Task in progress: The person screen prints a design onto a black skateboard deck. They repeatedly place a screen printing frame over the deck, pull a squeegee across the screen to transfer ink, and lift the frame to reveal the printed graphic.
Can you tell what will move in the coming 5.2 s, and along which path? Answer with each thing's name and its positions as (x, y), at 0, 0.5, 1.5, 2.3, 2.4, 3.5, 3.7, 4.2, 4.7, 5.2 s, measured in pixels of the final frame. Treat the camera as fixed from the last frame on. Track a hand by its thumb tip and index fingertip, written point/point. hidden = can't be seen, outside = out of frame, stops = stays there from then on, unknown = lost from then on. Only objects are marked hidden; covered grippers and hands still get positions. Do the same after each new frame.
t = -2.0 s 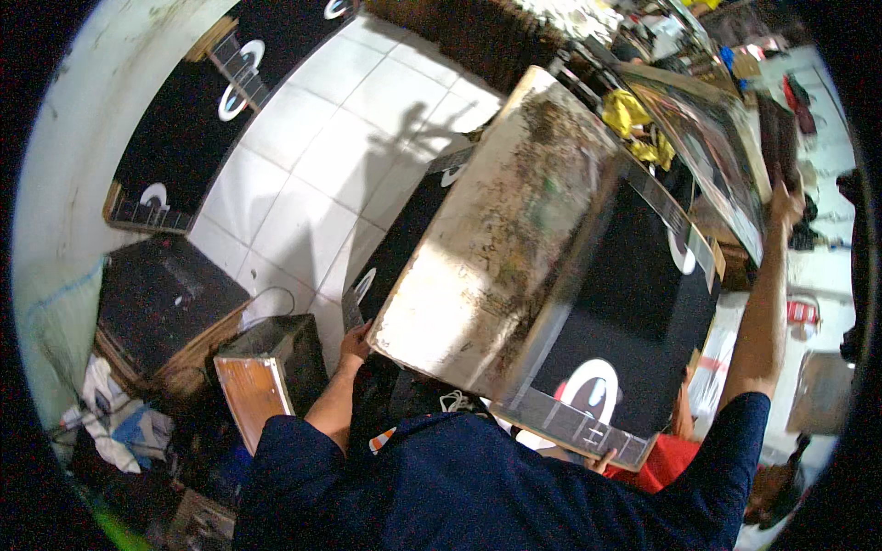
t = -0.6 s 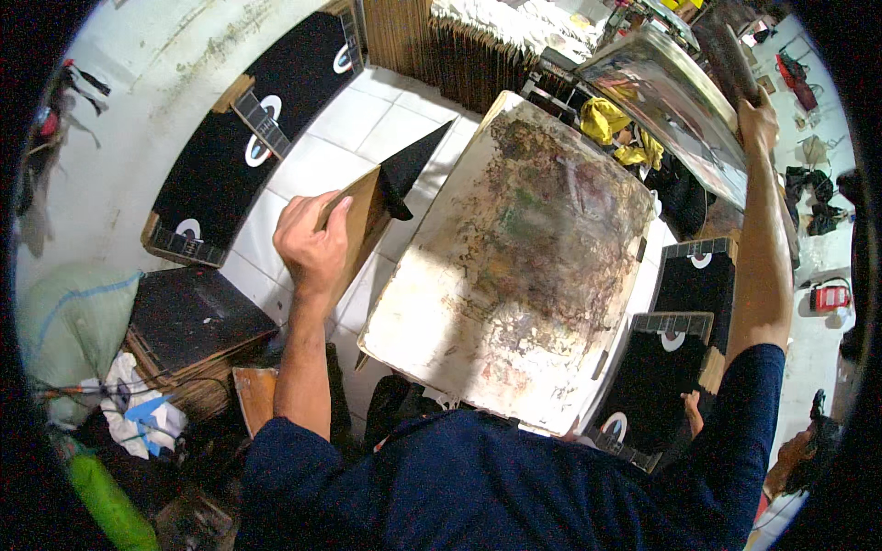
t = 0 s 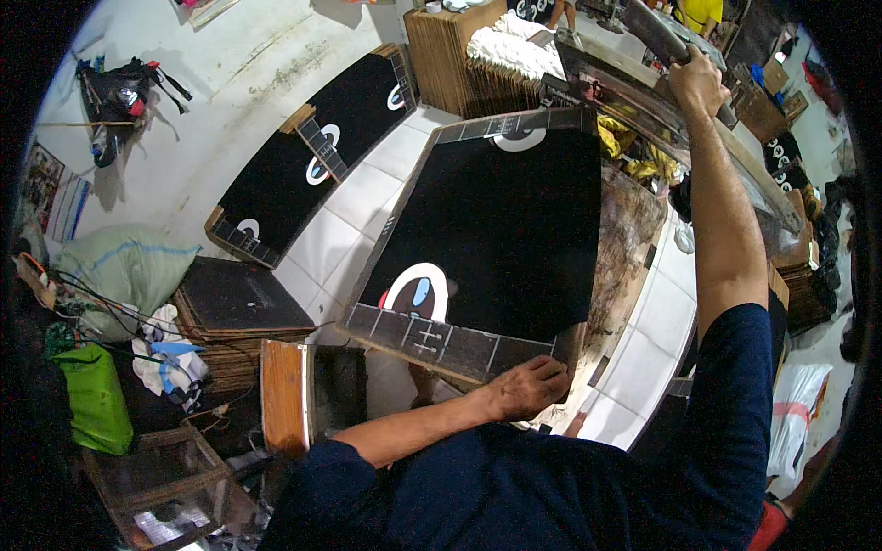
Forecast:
wooden screen printing frame: (675, 127) (667, 124) (659, 124) (655, 130) (655, 130) (665, 112) (664, 106) (663, 105) (662, 104) (641, 160)
wooden squeegee: (675, 52) (681, 57) hidden hidden hidden hidden hidden hidden hidden (650, 119)
board with black printed fabric: (482, 241) (485, 244) (527, 298) (523, 297) (522, 297) (528, 291) (526, 284) (521, 284) (522, 286) (527, 270)
left hand: (547, 396)/(566, 378) (416, 269)/(391, 254) (396, 281)/(387, 289) (395, 293)/(380, 274) (395, 292)/(380, 272) (400, 288)/(383, 268) (474, 233)/(464, 196) (601, 220)/(597, 182) (601, 220)/(599, 178) (518, 157)/(534, 146)
right hand: (674, 61)/(687, 44) (688, 72)/(698, 54) (692, 73)/(707, 68) (696, 63)/(714, 54) (697, 65)/(714, 56) (705, 48)/(715, 36) (703, 38)/(709, 26) unknown

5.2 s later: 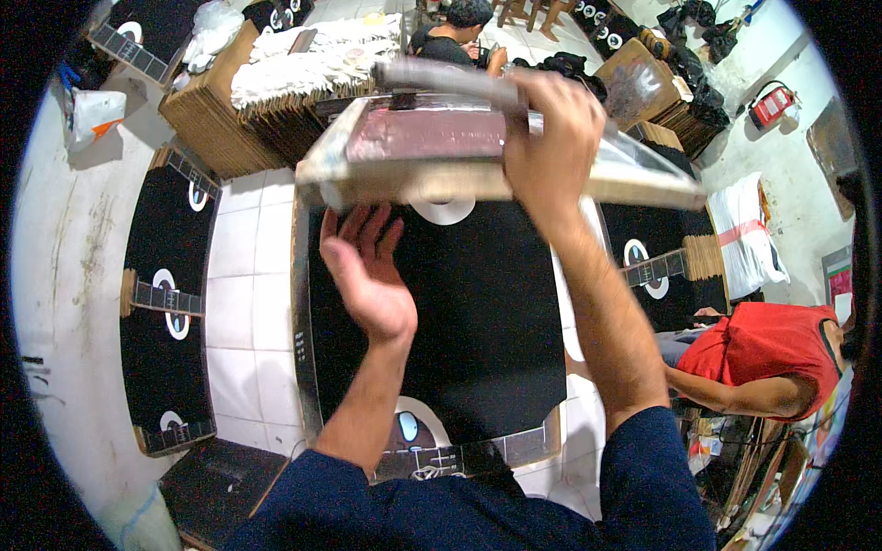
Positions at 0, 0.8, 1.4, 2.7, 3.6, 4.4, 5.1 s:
wooden screen printing frame: (489, 149) (470, 231) (468, 229) (464, 225) (472, 228) (495, 86) (469, 84)
wooden squeegee: (475, 87) (443, 160) (441, 162) (459, 201) (477, 253) outside outside
left hand: (335, 248)/(344, 206) (413, 345)/(357, 310) (408, 345)/(360, 312) (408, 334)/(369, 310) (408, 325)/(364, 297) (324, 420)/(325, 423) (334, 446)/(329, 439)
right hand: (520, 119)/(509, 86) (450, 168)/(447, 155) (445, 169)/(449, 156) (469, 206)/(462, 188) (492, 273)/(482, 246) (546, 29)/outside (527, 14)/outside

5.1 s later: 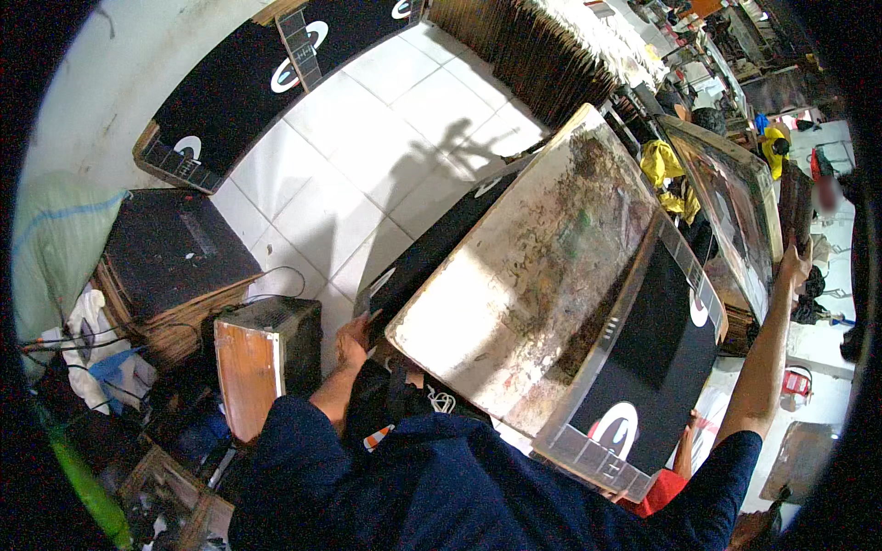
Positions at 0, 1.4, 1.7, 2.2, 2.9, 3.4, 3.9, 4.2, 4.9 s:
wooden screen printing frame: (728, 207) (738, 228) (743, 238) (740, 247) (745, 244) (744, 263) (747, 259) (753, 249) (765, 222)
wooden squeegee: (795, 209) (785, 191) (782, 199) hidden hidden hidden hidden hidden (815, 217)
board with black printed fabric: (427, 251) (607, 351) (582, 309) (538, 264) (548, 304) (556, 299) (548, 297) (553, 296) (565, 286)
left hand: (367, 327)/(364, 316) (559, 432)/(588, 426) (490, 349)/(493, 319) (348, 276)/(343, 290) (397, 337)/(374, 313) (412, 325)/(386, 295) (409, 328)/(390, 289) (413, 328)/(391, 290) (419, 315)/(389, 276)
right hand: (791, 229)/(804, 230) (783, 207)/(794, 195) (780, 213)/(794, 204) (790, 246)/(801, 233) (797, 235)/(807, 232) (806, 229)/(819, 227) (805, 220)/(817, 219) (807, 223)/(817, 214) (814, 224)/(822, 217)

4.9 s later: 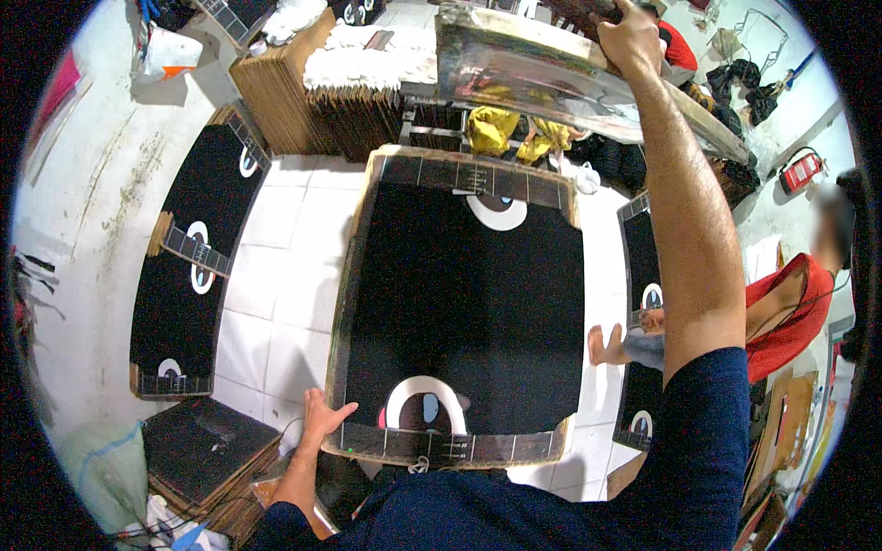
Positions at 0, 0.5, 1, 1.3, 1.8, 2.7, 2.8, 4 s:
wooden screen printing frame: (558, 80) (564, 71) (563, 74) (560, 76) (545, 204) (514, 239) stops
wooden squeegee: (599, 8) hidden hidden hidden (540, 213) (502, 232) (501, 227) (509, 209)
board with black printed fabric: (462, 303) (498, 270) (486, 256) (483, 287) stops
left hand: (355, 404)/(319, 387) (493, 217)/(478, 174) (511, 219)/(491, 182) (500, 188)/(477, 170) (399, 254)/(420, 239) (448, 336)/(407, 292) (447, 336)/(407, 293) (440, 322)/(406, 289)
right hand: (604, 15)/outside (605, 5)/outside outside outside (562, 223)/(555, 205) (508, 237)/(508, 224) (508, 234)/(508, 220) (513, 217)/(512, 199)

